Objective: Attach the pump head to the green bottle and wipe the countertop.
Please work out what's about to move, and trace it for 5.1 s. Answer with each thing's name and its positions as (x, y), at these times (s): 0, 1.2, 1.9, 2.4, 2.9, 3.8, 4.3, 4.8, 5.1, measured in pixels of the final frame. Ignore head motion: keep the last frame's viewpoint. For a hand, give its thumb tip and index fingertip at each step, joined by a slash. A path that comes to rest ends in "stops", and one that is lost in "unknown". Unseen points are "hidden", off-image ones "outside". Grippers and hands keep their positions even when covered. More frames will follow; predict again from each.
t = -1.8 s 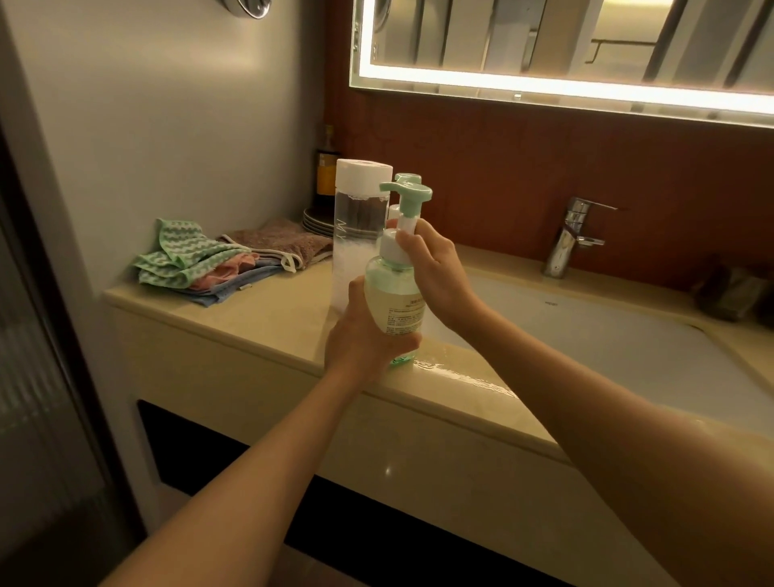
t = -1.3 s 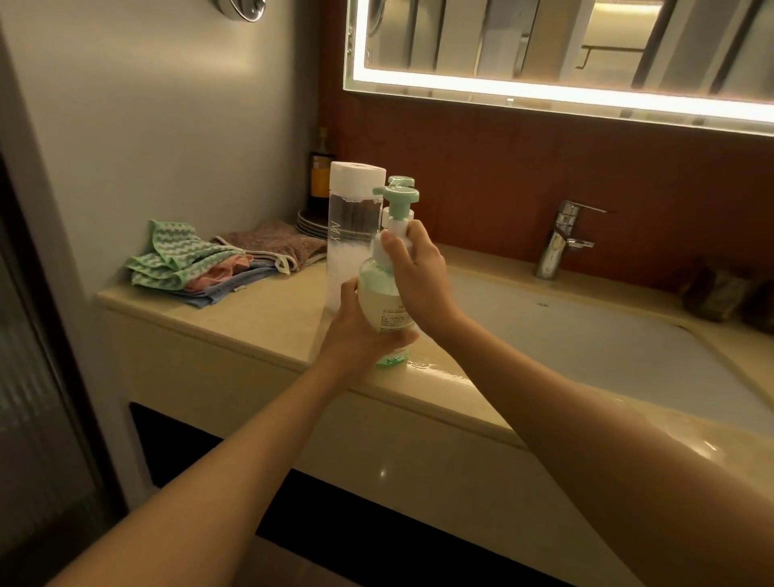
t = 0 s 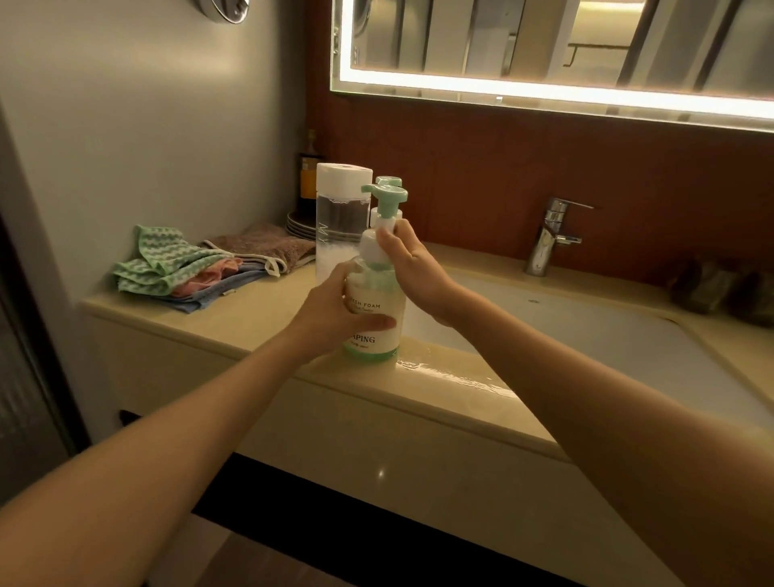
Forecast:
green pump bottle: (375, 293) (362, 291) (352, 280) (319, 267) stops
white wipe: hidden hidden hidden hidden outside outside outside outside (663, 373)
left hand: (394, 319)/(369, 268) (381, 311)/(339, 269) (374, 311)/(327, 269) (332, 294)/(281, 259) (566, 287)/(537, 270) outside outside outside/(773, 387) (576, 320)/(577, 316)
right hand: (376, 227)/(369, 228) (364, 225)/(360, 235) (334, 222)/(374, 223) (384, 236)/(385, 244) (626, 290)/(606, 302) outside outside outside (646, 360)/(642, 343)

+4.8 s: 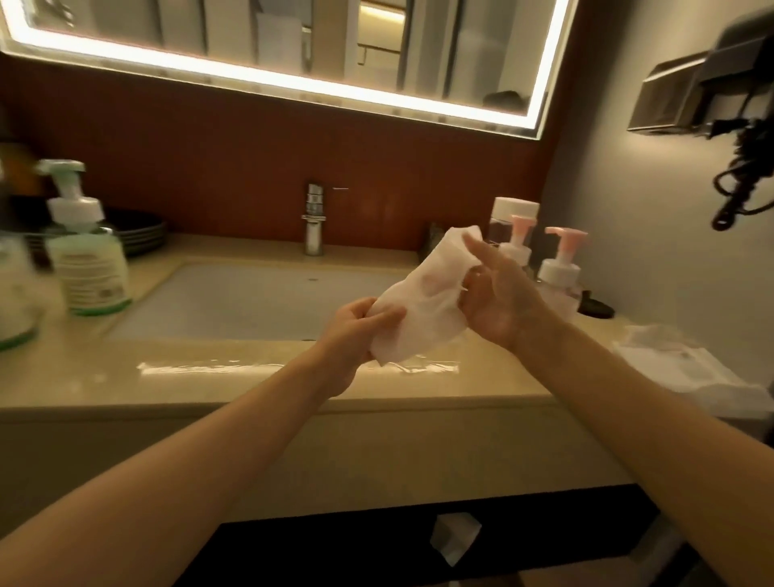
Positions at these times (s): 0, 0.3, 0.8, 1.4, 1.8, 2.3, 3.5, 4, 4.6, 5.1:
white wipe: (426, 298) (264, 316) (46, 309) (54, 375) (116, 376) (123, 367) (490, 360) (493, 339) (484, 305) (477, 288)
tall clear bottle with white cap: (505, 230) (505, 230) (505, 230) (505, 230) (505, 230) (505, 230) (505, 230) (505, 230) (493, 243) (483, 236)
left hand: (402, 307)/(405, 309) (252, 286)/(260, 282) (70, 292)/(87, 280) (28, 333)/(35, 306) (101, 353)/(106, 338) (135, 356)/(138, 332) (467, 348)/(467, 334) (473, 334)/(478, 336) (461, 309)/(464, 308) (463, 289)/(463, 288)
right hand: (455, 234)/(437, 253) (315, 309)/(314, 295) (149, 282)/(145, 285) (147, 355)/(167, 333) (159, 336)/(177, 282) (166, 370)/(184, 339) (498, 369)/(499, 343) (495, 352)/(494, 349) (483, 317)/(489, 317) (484, 295)/(485, 299)

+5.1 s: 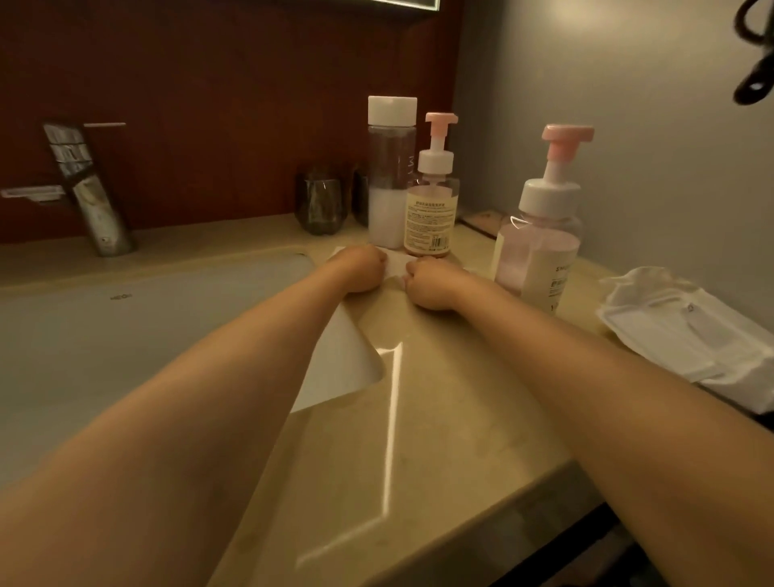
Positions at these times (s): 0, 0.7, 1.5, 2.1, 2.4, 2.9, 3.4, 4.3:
white wipe: (395, 265) (412, 340) (205, 536) hidden hidden outside outside hidden
tall clear bottle with white cap: (389, 173) (388, 191) stops
left hand: (378, 261)/(379, 258) (395, 326)/(401, 318) (160, 522)/(172, 493) unknown
right hand: (410, 269)/(412, 271) (423, 343)/(416, 326) outside/(225, 523) unknown

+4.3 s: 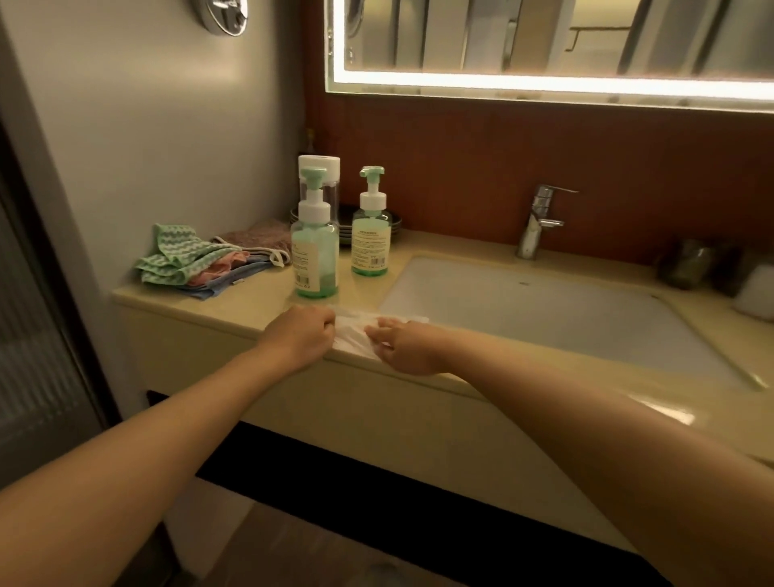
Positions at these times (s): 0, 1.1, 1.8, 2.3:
white wipe: (353, 333) outside outside outside
left hand: (329, 322)/(333, 338) outside outside outside
right hand: (372, 343)/(365, 324) outside outside outside

